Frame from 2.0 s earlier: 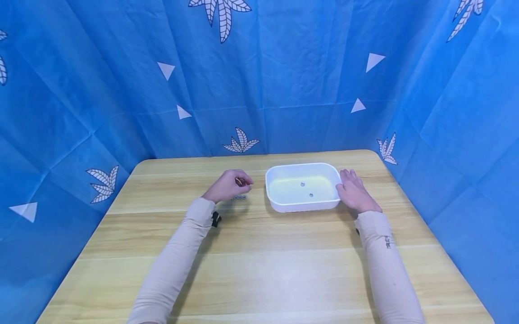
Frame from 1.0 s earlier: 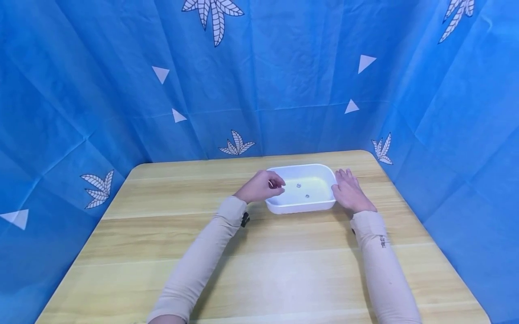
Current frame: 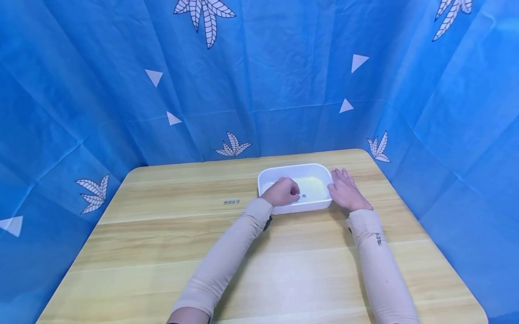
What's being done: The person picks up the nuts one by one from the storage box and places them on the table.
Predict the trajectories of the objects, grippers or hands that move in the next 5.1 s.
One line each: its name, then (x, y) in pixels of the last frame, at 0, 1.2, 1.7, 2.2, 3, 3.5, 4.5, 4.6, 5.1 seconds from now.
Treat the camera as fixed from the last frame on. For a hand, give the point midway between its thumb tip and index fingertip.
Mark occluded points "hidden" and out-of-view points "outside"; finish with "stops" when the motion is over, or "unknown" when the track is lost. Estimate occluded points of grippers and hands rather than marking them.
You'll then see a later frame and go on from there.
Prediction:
small silver hex nut: (304, 195) hidden hidden hidden hidden hidden (300, 188) (299, 187) (291, 185)
left hand: (297, 197) (302, 198) (299, 200) (295, 200) (298, 196) (300, 193) (298, 188) (296, 187) (288, 185)

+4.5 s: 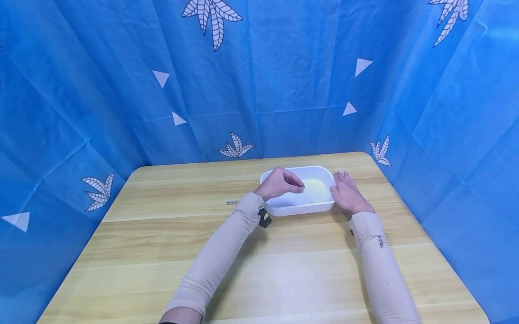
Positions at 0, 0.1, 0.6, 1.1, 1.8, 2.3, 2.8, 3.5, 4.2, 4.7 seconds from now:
small silver hex nut: (303, 189) (302, 188) (294, 185) (284, 183) (263, 181) (256, 182) (247, 186) (232, 199) hidden hidden
left hand: (301, 189) (300, 188) (291, 186) (280, 182) (259, 180) (251, 182) (242, 186) (229, 199) (225, 209) (225, 209)

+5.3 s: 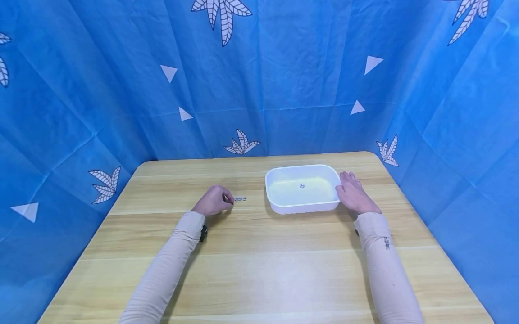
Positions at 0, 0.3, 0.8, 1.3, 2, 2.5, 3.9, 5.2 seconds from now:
left hand: (229, 206) (229, 206) (233, 199) (248, 191) (283, 192) (289, 203) (300, 202) (299, 199)

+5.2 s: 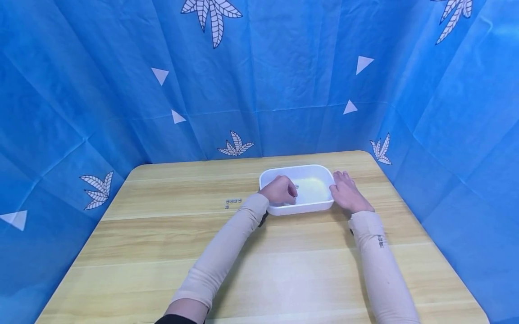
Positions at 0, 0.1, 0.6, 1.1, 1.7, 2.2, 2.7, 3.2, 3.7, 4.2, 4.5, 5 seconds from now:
small silver hex nut: hidden hidden (298, 193) (299, 191) (297, 187) (291, 185) (285, 184) (277, 184) (263, 185) (251, 192) (245, 193) (237, 196)
left hand: (293, 200) (293, 199) (295, 194) (297, 191) (294, 187) (290, 185) (282, 184) (275, 184) (260, 186) (247, 191) (242, 192) (234, 196)

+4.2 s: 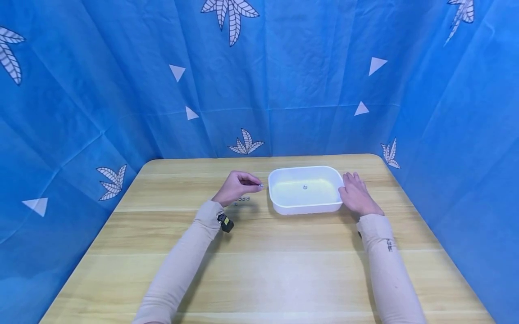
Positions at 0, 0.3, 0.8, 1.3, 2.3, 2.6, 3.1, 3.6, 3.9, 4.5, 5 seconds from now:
small silver hex nut: (263, 186) (256, 187) (248, 191) (243, 197) (243, 201) stops
left hand: (258, 186) (253, 187) (245, 191) (240, 198) (238, 202) (238, 203) (243, 190) (273, 184) (288, 193) (302, 201) (312, 203)

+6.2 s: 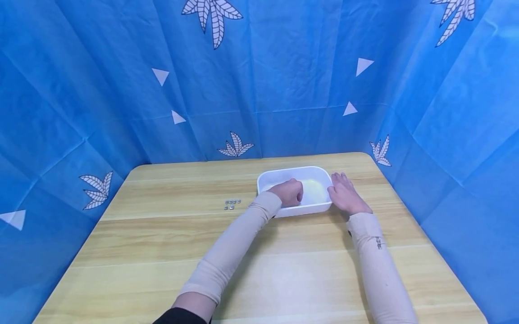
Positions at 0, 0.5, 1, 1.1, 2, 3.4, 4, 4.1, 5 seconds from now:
small silver hex nut: hidden hidden hidden hidden (292, 188) (258, 187) (246, 194) (243, 196) (236, 206)
left hand: (296, 203) (297, 200) (295, 196) (294, 195) (289, 190) (254, 188) (242, 194) (240, 196) (232, 208)

